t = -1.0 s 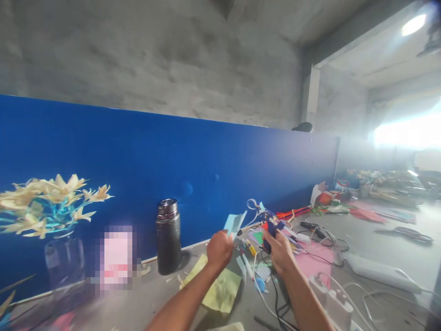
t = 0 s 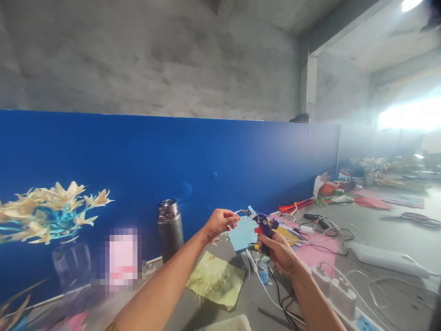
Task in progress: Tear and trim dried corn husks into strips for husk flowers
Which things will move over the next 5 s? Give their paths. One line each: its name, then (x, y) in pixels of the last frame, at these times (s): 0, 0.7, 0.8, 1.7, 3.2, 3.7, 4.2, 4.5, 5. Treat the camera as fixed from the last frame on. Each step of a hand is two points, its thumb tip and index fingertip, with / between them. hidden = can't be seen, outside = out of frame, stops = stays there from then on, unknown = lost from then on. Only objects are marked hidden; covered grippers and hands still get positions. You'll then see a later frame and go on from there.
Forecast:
blue hot glue gun: (265, 227) (289, 272) outside outside outside outside outside outside outside
light blue paper sheet: (243, 234) (251, 233) stops
left hand: (241, 218)/(240, 221) (234, 316)/(231, 262) outside unknown
right hand: (260, 233)/(259, 234) (289, 309)/(287, 299) outside unknown

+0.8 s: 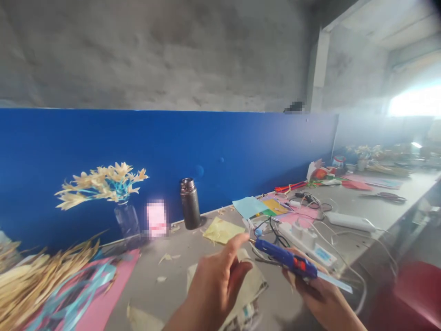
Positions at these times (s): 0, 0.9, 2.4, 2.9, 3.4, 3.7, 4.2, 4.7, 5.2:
blue hot glue gun: (286, 259) (350, 300) outside (344, 318) outside outside (355, 330) outside outside
left hand: (245, 264)/(248, 239) outside outside outside outside outside outside outside outside
right hand: (286, 278)/(282, 262) (338, 326)/(329, 330) outside outside/(310, 321) outside outside outside outside outside

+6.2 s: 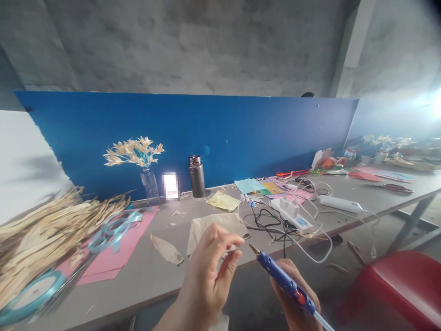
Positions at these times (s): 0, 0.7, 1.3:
blue hot glue gun: (286, 281) (287, 281) (276, 288)
left hand: (234, 252)/(243, 250) (237, 254)/(241, 269) (246, 257)/(248, 265)
right hand: (273, 279)/(271, 273) (273, 276)/(271, 274) (273, 288)/(267, 271)

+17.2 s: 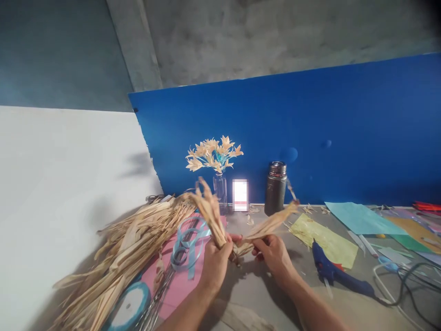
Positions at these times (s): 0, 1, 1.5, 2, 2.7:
whole dried corn husk: (214, 221) (96, 211) outside (88, 238) (88, 238)
long dried corn husk leaf: (267, 226) hidden hidden outside hidden

